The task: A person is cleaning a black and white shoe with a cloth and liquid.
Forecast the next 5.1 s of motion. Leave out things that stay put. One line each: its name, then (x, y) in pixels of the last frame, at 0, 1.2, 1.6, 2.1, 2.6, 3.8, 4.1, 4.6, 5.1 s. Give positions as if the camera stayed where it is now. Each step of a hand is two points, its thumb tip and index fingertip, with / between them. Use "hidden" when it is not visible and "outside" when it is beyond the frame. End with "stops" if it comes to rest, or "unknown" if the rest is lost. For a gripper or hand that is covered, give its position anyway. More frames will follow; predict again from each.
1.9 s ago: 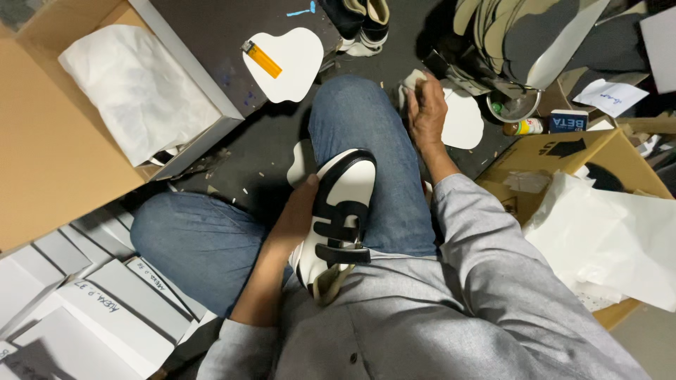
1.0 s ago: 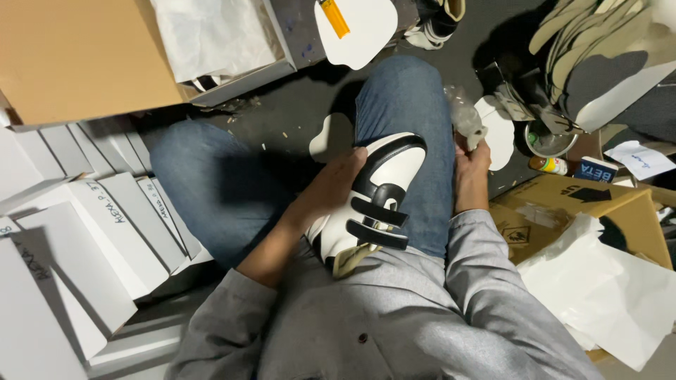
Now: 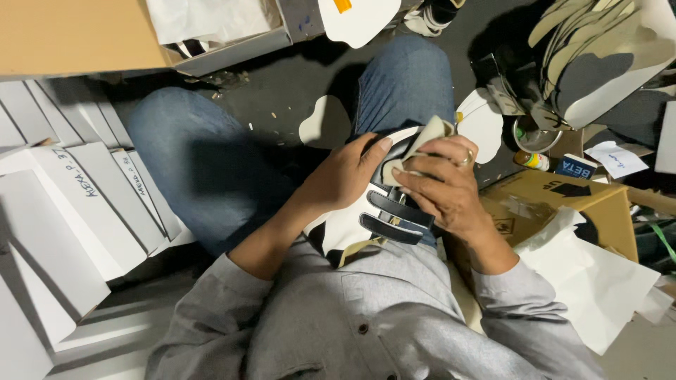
black and white strap shoe: (372, 203) (371, 198) (373, 197) (368, 190) (371, 190) (376, 195) (375, 192) (376, 196) (367, 185)
small off-white cloth: (418, 148) (425, 139) (445, 131) (429, 147) (403, 140) (397, 166) (411, 165) (389, 171) (434, 148)
left hand: (391, 144)/(388, 162) (382, 140)/(384, 159) (384, 139)/(386, 157) (372, 130)/(378, 149) (376, 130)/(383, 152) (379, 138)/(383, 156) (377, 139)/(379, 160) (378, 139)/(382, 154) (368, 127)/(381, 155)
right hand: (401, 194)/(399, 186) (403, 183)/(391, 176) (413, 162)/(418, 148) (408, 166)/(412, 161) (406, 149)/(407, 145) (403, 175)/(399, 173) (415, 175)/(412, 173) (396, 179)/(391, 181) (427, 165)/(425, 161)

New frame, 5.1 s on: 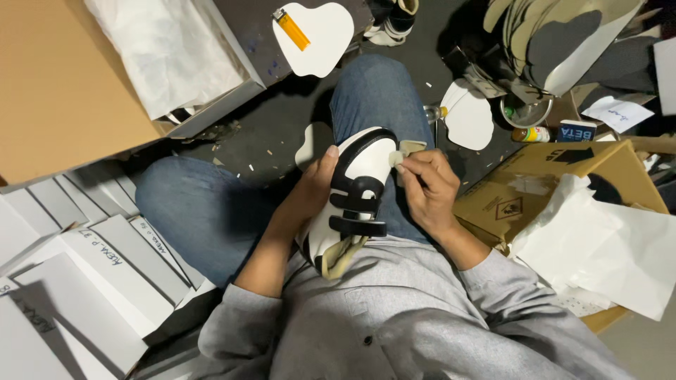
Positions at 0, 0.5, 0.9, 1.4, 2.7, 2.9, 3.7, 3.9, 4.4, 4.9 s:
black and white strap shoe: (352, 201) (344, 195) (346, 190) (349, 195) (365, 223) (362, 221) (364, 210) (364, 211) (359, 193) (361, 193)
small off-white cloth: (406, 152) (395, 162) (369, 154) (385, 147) (372, 182) (370, 188) (406, 165) (399, 143) (397, 163) (402, 177)
left hand: (336, 149)/(360, 169) (336, 144)/(347, 167) (367, 137)/(352, 171) (349, 142)/(355, 172) (356, 166)/(389, 162) (352, 178)/(365, 167) (342, 183)/(351, 170) (348, 179)/(351, 169) (373, 187)/(375, 187) (380, 189)/(395, 206)
right hand: (404, 169)/(400, 166) (383, 179)/(378, 176) (374, 168)/(370, 165) (391, 158)/(387, 155) (365, 205)/(367, 210) (381, 202)/(375, 204) (411, 159)/(409, 160) (405, 140)/(402, 141) (398, 182)/(397, 174) (405, 176)/(402, 168)

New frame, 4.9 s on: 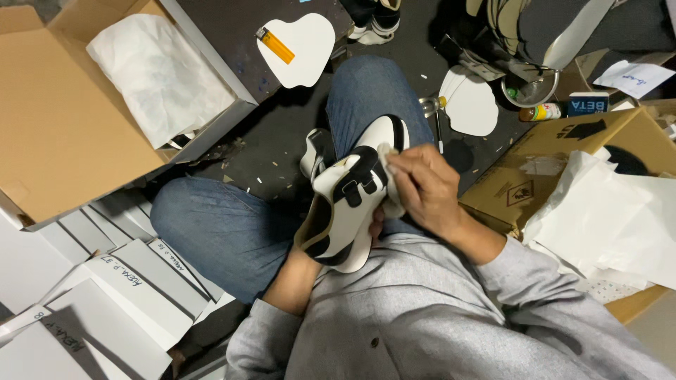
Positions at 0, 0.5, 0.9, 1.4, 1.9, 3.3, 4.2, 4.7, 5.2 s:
black and white strap shoe: (353, 194) (364, 190) (363, 198) (339, 188) (324, 168) (325, 140) (321, 144) (325, 151) (334, 151)
small off-white cloth: (390, 174) (395, 175) (402, 188) (387, 182) (361, 153) (387, 140) (336, 174) (380, 152) (365, 184)
left hand: (368, 189)/(390, 204) (367, 179)/(404, 213) (349, 171)/(390, 220) (255, 187)/(317, 166) (304, 195)/(288, 150) (269, 139)/(282, 126) (288, 157)/(284, 134) (236, 166)/(264, 148) (241, 152)/(274, 139)
right hand: (393, 173)/(389, 166) (400, 159)/(394, 150) (390, 166)/(383, 167) (388, 170)/(382, 168) (348, 148)/(346, 151) (398, 137)/(387, 136) (339, 162)/(329, 157) (386, 153)/(382, 139) (369, 164)/(360, 167)

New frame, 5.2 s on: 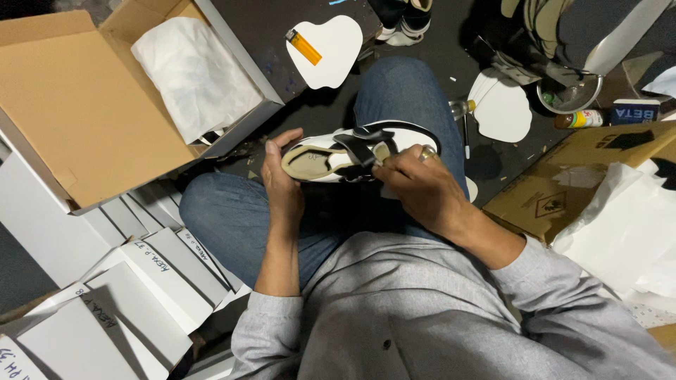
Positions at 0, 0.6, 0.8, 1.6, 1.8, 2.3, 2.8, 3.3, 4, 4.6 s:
black and white strap shoe: (357, 153) (359, 170) (358, 170) (360, 178) (359, 185) (359, 191) (367, 195) (375, 198) (373, 203) (372, 204)
small off-white cloth: (387, 188) (392, 155) (400, 162) (410, 178) (410, 162) (409, 154) (426, 168) (450, 177) (453, 185) (451, 169)
left hand: (267, 152)/(299, 140) (292, 177)/(312, 155) (294, 181)/(314, 157) (299, 187)/(316, 163) (310, 195)/(327, 169) (324, 207)/(340, 184) (331, 220)/(344, 191) (333, 226)/(349, 200) (332, 230)/(347, 206) (330, 225)/(336, 212)
right hand: (391, 168)/(382, 171) (386, 175)/(387, 162) (403, 175)/(407, 158) (414, 195)/(406, 189) (412, 172)/(405, 166) (415, 172)/(402, 172) (435, 176)/(422, 172) (460, 176)/(445, 174) (465, 169)/(454, 166) (448, 173)/(441, 167)

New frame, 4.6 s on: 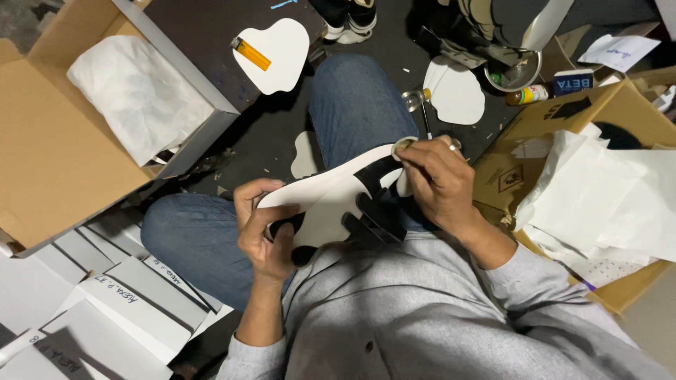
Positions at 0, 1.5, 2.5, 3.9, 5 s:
black and white strap shoe: (333, 203) (368, 168) stops
small off-white cloth: (405, 158) (392, 131) (380, 128) (371, 129) (371, 141)
left hand: (293, 230)/(299, 216) (361, 190)/(347, 155) stops
right hand: (403, 162)/(395, 157) (395, 134)/(394, 127) (381, 143)/(381, 141) (379, 138)/(378, 138) (374, 154)/(377, 153)

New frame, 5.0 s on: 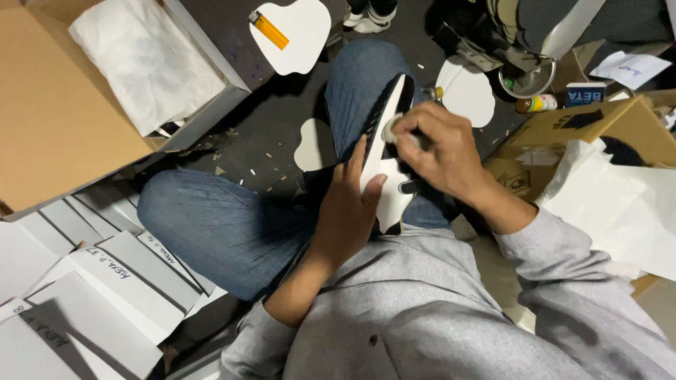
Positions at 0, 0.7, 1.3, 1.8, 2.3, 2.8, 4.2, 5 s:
small off-white cloth: (393, 129) (393, 128) (406, 113) (407, 118) (398, 125) (396, 128) (394, 127) (396, 102)
right hand: (393, 143)/(398, 142) (396, 143)/(396, 142) (407, 118)/(408, 113) (407, 124)/(409, 116) (396, 136)/(396, 130) (394, 143)/(397, 134) (390, 142)/(392, 137) (394, 120)/(396, 118)

